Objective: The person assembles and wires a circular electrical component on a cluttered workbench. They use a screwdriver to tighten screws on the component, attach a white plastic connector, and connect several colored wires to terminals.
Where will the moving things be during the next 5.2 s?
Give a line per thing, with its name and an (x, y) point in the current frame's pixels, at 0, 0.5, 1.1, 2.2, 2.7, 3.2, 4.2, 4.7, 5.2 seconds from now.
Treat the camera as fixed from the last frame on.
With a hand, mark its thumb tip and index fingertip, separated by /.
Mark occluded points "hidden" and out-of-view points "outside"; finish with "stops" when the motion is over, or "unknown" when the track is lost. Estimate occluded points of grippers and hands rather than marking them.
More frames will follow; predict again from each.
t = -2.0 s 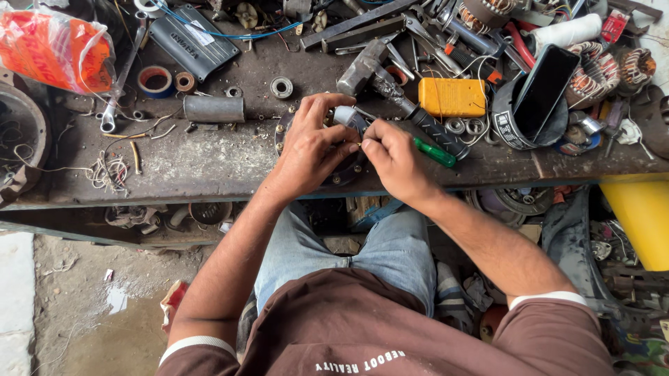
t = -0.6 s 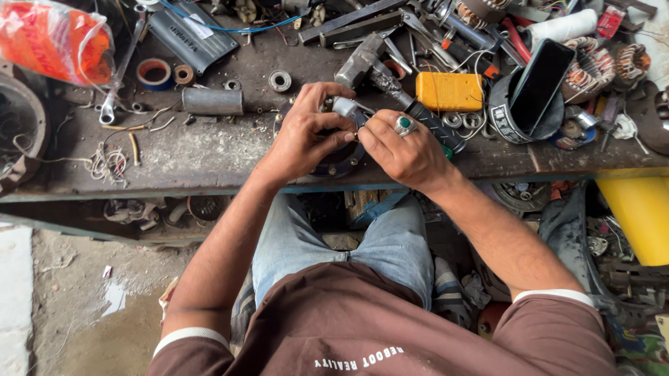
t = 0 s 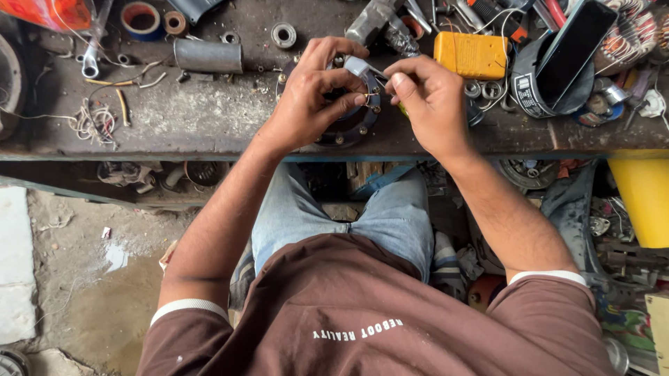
round dark motor with white capacitor and colored wires: (331, 103) (330, 106) (330, 104) (336, 105) (341, 111) (352, 110) (364, 116) (369, 114) (369, 114)
left hand: (364, 104)/(357, 95) (362, 109)/(357, 96) (360, 111)/(355, 97) (365, 111)/(360, 99) (336, 114)/(313, 40) (341, 141)/(326, 87) (338, 135)/(316, 93) (338, 137)/(308, 79) (347, 111)/(320, 55)
right hand: (390, 78)/(384, 76) (376, 97)/(376, 90) (372, 100)/(377, 101) (375, 104)/(378, 99) (417, 101)/(419, 104) (414, 98)/(416, 104) (549, 159)/(555, 144) (433, 87)/(494, 48) (422, 80)/(439, 64)

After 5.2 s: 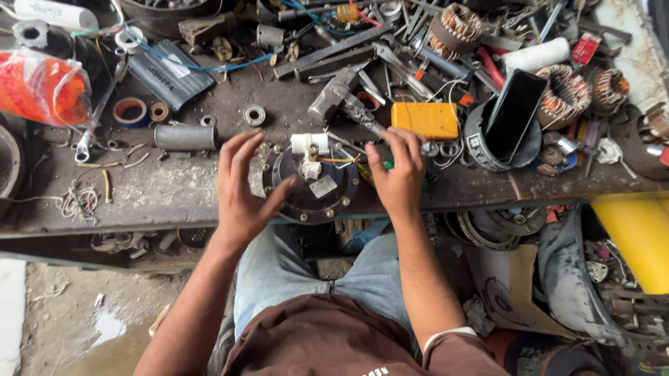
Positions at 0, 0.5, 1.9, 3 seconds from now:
round dark motor with white capacitor and colored wires: (311, 180) (314, 178) (293, 183) (301, 173)
left hand: (295, 178)/(264, 136) (322, 157)/(310, 142) (154, 129)/(106, 85) (287, 177)/(272, 143)
right hand: (368, 146)/(381, 132) (367, 143)/(379, 135) (371, 143)/(382, 137) (435, 156)/(450, 139)

